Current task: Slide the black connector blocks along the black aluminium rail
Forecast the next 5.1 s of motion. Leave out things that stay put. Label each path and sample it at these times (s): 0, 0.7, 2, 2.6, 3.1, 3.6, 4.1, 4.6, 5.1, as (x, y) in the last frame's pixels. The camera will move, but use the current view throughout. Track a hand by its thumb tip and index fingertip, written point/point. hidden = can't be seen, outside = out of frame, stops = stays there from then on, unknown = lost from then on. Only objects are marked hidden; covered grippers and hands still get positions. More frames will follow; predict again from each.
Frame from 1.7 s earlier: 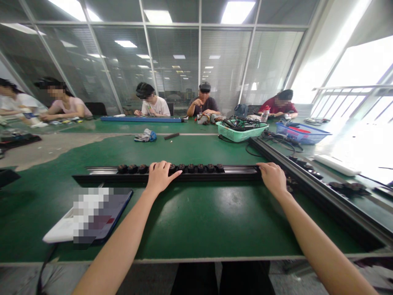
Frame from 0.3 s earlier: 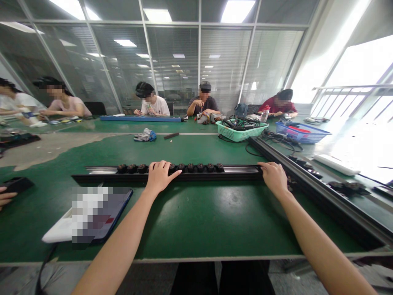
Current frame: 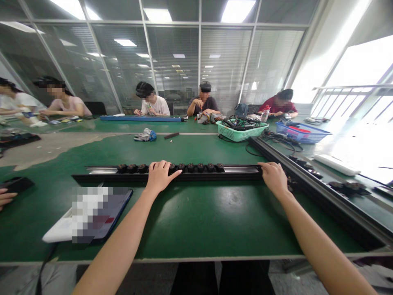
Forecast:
right hand: (264, 167)/(257, 164) (266, 167)/(259, 164) (266, 168)/(261, 164) (268, 167)/(262, 164) (269, 168)/(263, 164) stops

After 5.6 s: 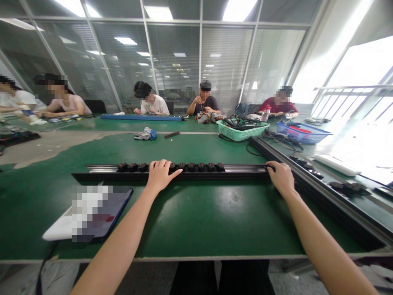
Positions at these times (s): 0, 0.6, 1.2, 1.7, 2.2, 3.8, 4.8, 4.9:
right hand: (270, 167)/(266, 164) (271, 167)/(267, 164) (273, 167)/(269, 164) (273, 167)/(269, 164) (272, 168)/(269, 167) (281, 166)/(279, 164) (267, 165)/(271, 173) (262, 165)/(265, 169)

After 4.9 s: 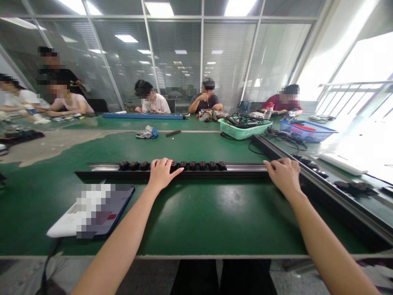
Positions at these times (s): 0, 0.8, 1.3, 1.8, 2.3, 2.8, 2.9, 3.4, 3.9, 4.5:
right hand: (264, 163)/(268, 168) (218, 185)/(217, 163) unknown

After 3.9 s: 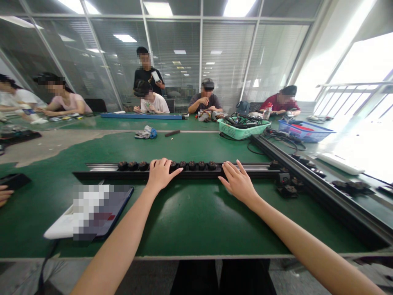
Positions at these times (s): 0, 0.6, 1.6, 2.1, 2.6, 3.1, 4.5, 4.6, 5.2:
black connector block: (225, 166) (225, 166) (226, 166) (227, 166) (228, 166) (229, 166) (232, 166) stops
right hand: (220, 178)/(221, 166) (222, 178)/(220, 165) (226, 176)/(224, 165) (226, 177)/(222, 168) (226, 176)/(223, 168) (227, 175)/(225, 168) (229, 174)/(227, 165) stops

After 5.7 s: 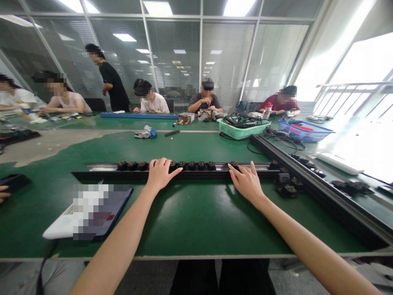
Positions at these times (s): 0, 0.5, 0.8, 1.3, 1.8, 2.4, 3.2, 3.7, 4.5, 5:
right hand: (232, 173)/(229, 165) (233, 172)/(229, 165) (233, 172)/(230, 165) (233, 172)/(230, 164) (233, 172)/(230, 164) (234, 168)/(234, 158) (235, 165)/(234, 160) stops

